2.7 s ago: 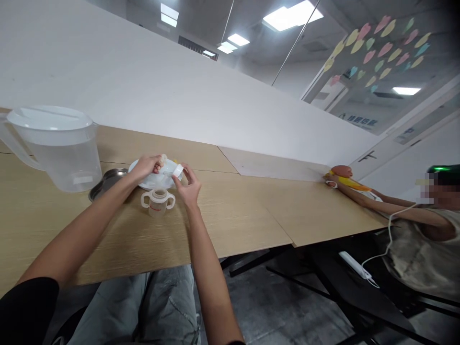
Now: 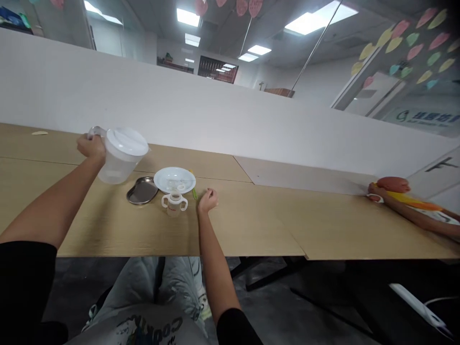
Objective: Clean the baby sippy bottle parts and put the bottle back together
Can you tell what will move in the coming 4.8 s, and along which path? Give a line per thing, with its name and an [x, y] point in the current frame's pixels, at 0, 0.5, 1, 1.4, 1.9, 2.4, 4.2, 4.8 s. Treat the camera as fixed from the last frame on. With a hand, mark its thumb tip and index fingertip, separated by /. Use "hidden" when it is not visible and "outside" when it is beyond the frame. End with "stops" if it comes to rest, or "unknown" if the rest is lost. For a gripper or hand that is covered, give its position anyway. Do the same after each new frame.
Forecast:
clear plastic pitcher with white lid: [121, 155] [129, 160] [135, 157] [136, 157] [153, 164] [154, 166] hidden hidden
yellow sponge brush with green handle: [194, 192] [194, 192] [194, 192] [194, 192] [194, 192] [194, 192] [194, 193] [210, 180]
left hand: [97, 135]/[95, 137] [141, 142]/[137, 145] [149, 127]/[141, 133] [153, 131]/[144, 136] [162, 132]/[149, 140] [161, 133]/[149, 141] unknown
right hand: [211, 192]/[207, 189] [208, 199]/[201, 199] [204, 198]/[199, 200] [203, 198]/[198, 200] [202, 198]/[198, 200] [202, 198]/[197, 200] [191, 195]/[193, 195] [205, 188]/[203, 190]

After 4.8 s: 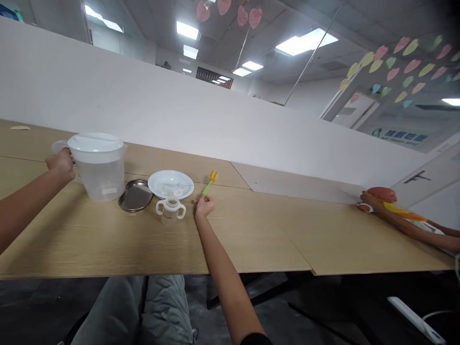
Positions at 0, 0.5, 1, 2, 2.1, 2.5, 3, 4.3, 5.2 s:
yellow sponge brush with green handle: [209, 185] [211, 182] [208, 179] [207, 180] [207, 179] [204, 174] [198, 170] [203, 166] [209, 167]
thin straw with white weighted ball: hidden hidden hidden hidden hidden hidden [182, 170] [185, 170] [174, 155]
right hand: [203, 194]/[201, 196] [203, 198]/[206, 198] [202, 197]/[206, 195] [203, 195]/[207, 195] [203, 195]/[207, 194] [201, 193]/[205, 191] [197, 190]/[197, 180] [196, 188]/[196, 176] [202, 186]/[204, 175]

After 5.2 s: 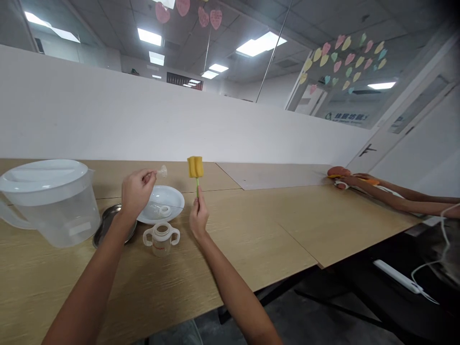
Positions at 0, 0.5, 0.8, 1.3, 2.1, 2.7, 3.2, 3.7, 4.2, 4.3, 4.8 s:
yellow sponge brush with green handle: [197, 179] [177, 188] [177, 186] [177, 186] [172, 188] [174, 187] [170, 190] stops
thin straw with white weighted ball: [155, 172] [158, 176] [161, 176] [163, 177] [163, 181] [118, 214] [113, 230] hidden hidden hidden [120, 230]
clear plastic bottle cap: hidden hidden hidden hidden hidden hidden hidden hidden [152, 199] [151, 196] [149, 172]
left hand: [155, 174]/[157, 175] [154, 178]/[157, 177] [159, 177]/[159, 180] [162, 176]/[163, 176] [162, 181]/[160, 181] [129, 201]/[126, 206] [122, 209]/[118, 215] unknown
right hand: [194, 202]/[193, 188] [183, 209]/[179, 196] [184, 209]/[179, 195] [184, 208]/[180, 194] [183, 209]/[178, 197] [184, 209]/[179, 196] [181, 211]/[176, 198] [180, 211]/[175, 199] [181, 210]/[175, 198] [182, 210]/[176, 198] [181, 213]/[174, 202]

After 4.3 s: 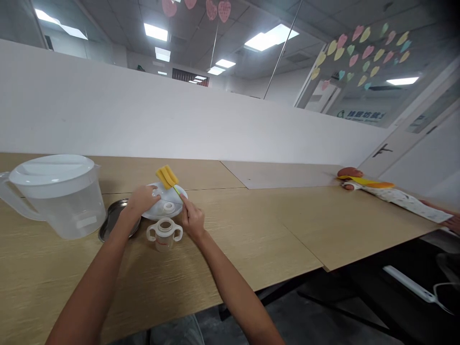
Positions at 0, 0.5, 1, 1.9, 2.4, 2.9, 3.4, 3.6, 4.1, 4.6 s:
yellow sponge brush with green handle: [173, 187] [172, 190] [171, 191] [171, 195] [179, 187] [176, 189] [175, 189] [174, 189] [183, 184] [179, 186]
clear plastic bottle cap: [155, 192] [153, 168] [160, 178] [158, 184] [128, 177] [125, 202] hidden hidden hidden hidden
clear silicone nipple: hidden hidden hidden hidden hidden hidden hidden [151, 191] [152, 183] [164, 175]
left hand: [158, 194]/[156, 187] [154, 172]/[154, 156] [160, 176]/[165, 168] [165, 189]/[167, 178] [131, 176]/[124, 161] [127, 203]/[130, 199] [126, 200]/[132, 188] [148, 196]/[150, 189] [152, 184]/[154, 185] [160, 174]/[162, 174]

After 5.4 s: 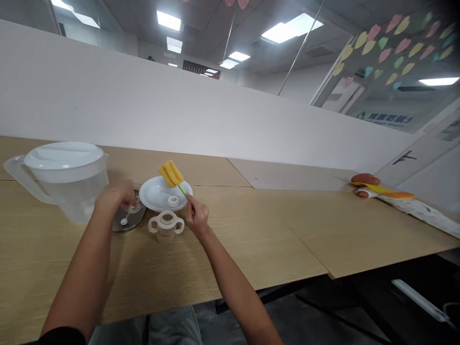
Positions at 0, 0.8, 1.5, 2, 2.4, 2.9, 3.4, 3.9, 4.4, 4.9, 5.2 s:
yellow sponge brush with green handle: [178, 185] [184, 182] [187, 179] [182, 188] [187, 179] [195, 176] [197, 177] [197, 176] [193, 178] [197, 177] [191, 174]
clear sippy bottle with white handles: [166, 226] [166, 226] [166, 226] [166, 226] [166, 226] [166, 226] [166, 226] [166, 226] [166, 226] [168, 223] [182, 192]
white screw collar ring: [173, 200] [168, 181] [162, 161] [172, 171] [160, 166] [143, 184] [133, 210] [134, 214] stops
right hand: [189, 204]/[184, 193] [192, 201]/[188, 190] [194, 199]/[191, 189] [191, 205]/[185, 195] [195, 199]/[192, 188] [199, 196]/[197, 187] [201, 195]/[200, 188] [200, 195]/[200, 187] [197, 195]/[197, 189] [200, 195]/[199, 188] [195, 193]/[194, 187]

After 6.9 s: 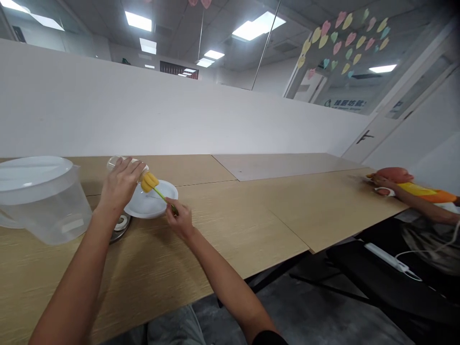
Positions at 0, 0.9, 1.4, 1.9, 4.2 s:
yellow sponge brush with green handle: [155, 190] [154, 189] [155, 191] [186, 181] [177, 194]
clear sippy bottle with white handles: [126, 167] [133, 173] [131, 172] [130, 177] [151, 230]
left hand: [138, 175]/[146, 167] [140, 178]/[151, 173] [135, 177]/[147, 173] [132, 182]/[142, 172] unknown
right hand: [168, 205]/[162, 200] [168, 207]/[163, 201] [169, 205]/[164, 200] [190, 195]/[188, 191] [182, 206]/[180, 203]

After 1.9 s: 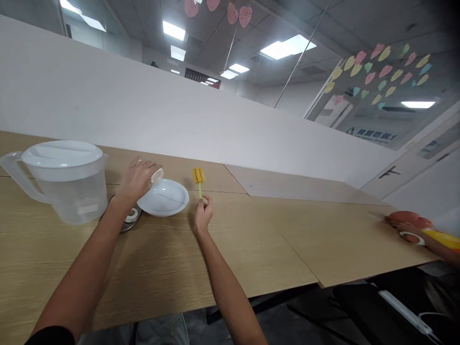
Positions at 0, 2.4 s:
yellow sponge brush with green handle: [200, 185] [188, 196]
clear sippy bottle with white handles: [149, 172] [158, 226]
right hand: [202, 200]/[200, 195] [191, 209]/[189, 205]

